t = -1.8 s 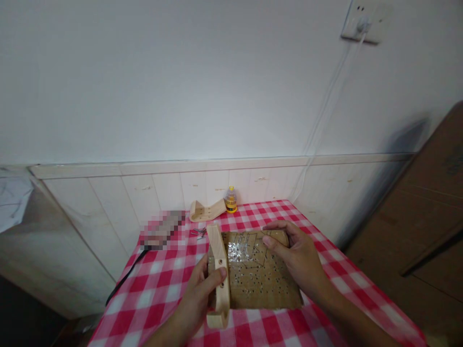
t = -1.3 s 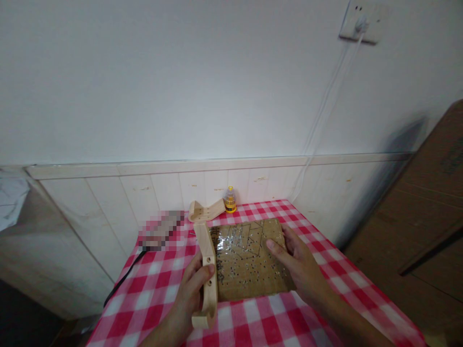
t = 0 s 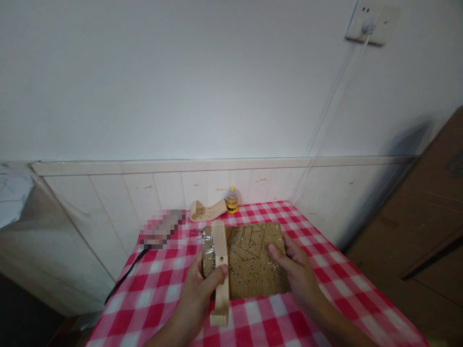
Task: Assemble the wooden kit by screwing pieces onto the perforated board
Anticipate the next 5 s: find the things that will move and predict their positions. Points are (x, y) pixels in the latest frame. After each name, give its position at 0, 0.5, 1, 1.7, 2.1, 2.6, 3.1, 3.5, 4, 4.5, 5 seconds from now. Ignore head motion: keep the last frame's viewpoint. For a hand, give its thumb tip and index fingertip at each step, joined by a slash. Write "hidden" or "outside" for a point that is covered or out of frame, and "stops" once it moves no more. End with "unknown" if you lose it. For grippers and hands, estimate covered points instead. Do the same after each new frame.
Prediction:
perforated brown board: (245, 261) (235, 253) (237, 254) (237, 253) (237, 253) (237, 253) (237, 253) stops
narrow curved wooden piece: (221, 269) (216, 260) (213, 262) (216, 260) (217, 260) (217, 260) (213, 259) (211, 259) (206, 257) (215, 256) (216, 256)
left hand: (228, 261)/(221, 245) (222, 252)/(214, 238) (219, 256)/(214, 237) (223, 254)/(214, 238) (225, 253)/(217, 239) (225, 252)/(215, 237) (219, 251)/(215, 243) (216, 249)/(215, 243) (211, 247)/(214, 245) (222, 247)/(218, 242) (220, 248)/(217, 242)
right hand: (269, 241)/(263, 230) (260, 238)/(253, 229) (261, 241)/(255, 235) stops

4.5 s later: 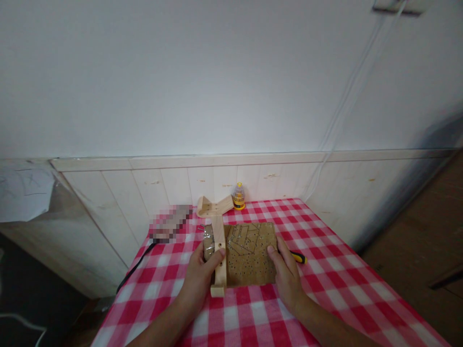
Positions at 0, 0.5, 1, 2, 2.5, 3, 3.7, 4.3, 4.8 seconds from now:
perforated brown board: (242, 254) (241, 255) (241, 255) (239, 256) (245, 263) (246, 268) stops
narrow curved wooden piece: (220, 254) (221, 254) (221, 253) (220, 251) (224, 259) stops
left hand: (227, 245)/(224, 240) (225, 246)/(223, 239) (227, 246)/(224, 240) (224, 245)/(222, 238) (232, 253)/(225, 242) stops
right hand: (268, 242)/(262, 231) (268, 242)/(262, 233) (268, 243)/(263, 233) (262, 239)/(257, 233) (246, 224)/(238, 208) (224, 233)/(226, 237) (223, 232)/(224, 237) (223, 232)/(222, 234) (228, 218)/(225, 216)

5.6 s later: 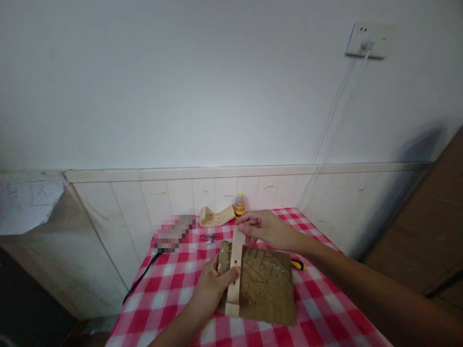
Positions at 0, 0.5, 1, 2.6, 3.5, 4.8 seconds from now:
perforated brown board: (255, 283) (271, 299) (261, 286) (260, 284) (260, 282) (258, 270)
narrow curved wooden piece: (235, 270) (249, 284) (250, 280) (239, 273) (239, 273) (240, 276)
small metal screw: hidden hidden hidden (246, 298) hidden (251, 277)
left hand: (241, 267)/(238, 258) (254, 292)/(259, 278) (253, 294)/(256, 280) (244, 265)/(240, 261) (243, 268)/(239, 260) (248, 272)/(241, 262)
right hand: (238, 225)/(237, 231) (232, 234)/(227, 236) (214, 241)/(209, 245) (253, 317)/(241, 303) (251, 318)/(243, 313) (258, 277)/(253, 278)

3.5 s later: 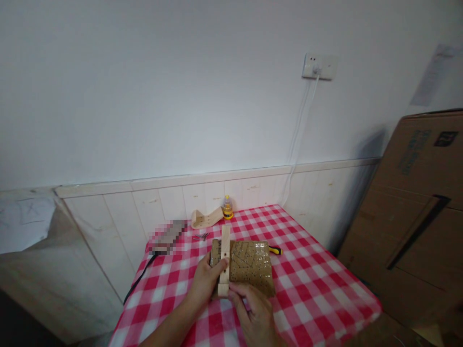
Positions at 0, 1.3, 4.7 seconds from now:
perforated brown board: (243, 266) (240, 256) hidden
right hand: (234, 290)/(228, 288) (238, 259)/(236, 262) (235, 300)/(229, 285)

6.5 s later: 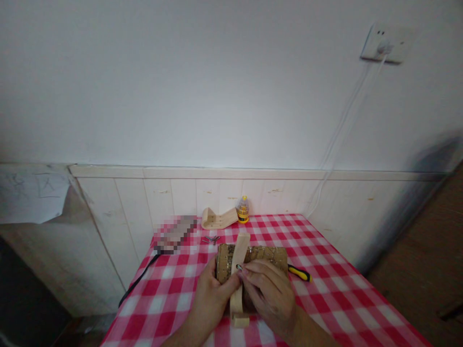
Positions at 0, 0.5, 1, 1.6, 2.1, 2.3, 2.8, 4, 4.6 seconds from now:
perforated brown board: (254, 254) (254, 254) (254, 256) (255, 256) (255, 256) (255, 255) (255, 253) (261, 275) (256, 301)
narrow curved wooden piece: (237, 275) (237, 277) (237, 277) (237, 278) (238, 278) (238, 277) (238, 275) (223, 249) (246, 280)
yellow and black screwdriver: (298, 273) (298, 273) (298, 273) (298, 273) (298, 273) (298, 273) (298, 273) (299, 273) (297, 253)
small metal screw: (239, 267) (240, 268) (239, 269) (239, 269) (239, 268) (239, 267) (240, 266) (225, 245) (251, 277)
left hand: (245, 269)/(236, 254) (244, 270)/(236, 255) (245, 272)/(237, 257) (246, 272)/(238, 256) (245, 270)/(240, 257) (246, 271)/(238, 257) (246, 269)/(240, 257) (231, 247)/(234, 248) (248, 282)/(250, 282)
right hand: (247, 274)/(239, 277) (248, 278)/(238, 276) (249, 282)/(237, 275) (248, 281)/(236, 277) (248, 280)/(235, 276) (247, 281)/(235, 279) (249, 277)/(236, 277) (291, 257)/(287, 251) (293, 256)/(294, 260)

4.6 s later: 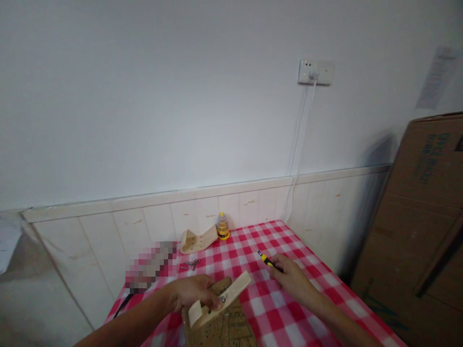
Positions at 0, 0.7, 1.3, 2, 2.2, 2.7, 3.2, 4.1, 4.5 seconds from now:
perforated brown board: (220, 326) (227, 313) (235, 317) stops
narrow curved wooden piece: (219, 303) (230, 298) (234, 299) (230, 300) (229, 301) (229, 303) (226, 303) (226, 301) (225, 299)
yellow and black screwdriver: (269, 263) (249, 254) (249, 253) (251, 251) (235, 258) (235, 268) stops
small metal screw: (224, 299) (233, 295) stops
left hand: (220, 305)/(225, 304) (227, 308)/(225, 294) (230, 304)/(223, 281) (234, 322)/(235, 311) (234, 326)/(236, 309) (242, 337)/(241, 307) (238, 337)/(241, 309) (241, 340)/(242, 308) (242, 331)/(238, 307)
right hand: (267, 266)/(268, 270) (244, 255)/(248, 260) (245, 253)/(247, 252) (246, 251)/(244, 250) (234, 262)/(231, 241) (234, 275)/(233, 250) (231, 274)/(230, 246) (235, 278)/(228, 253) (236, 276)/(231, 252)

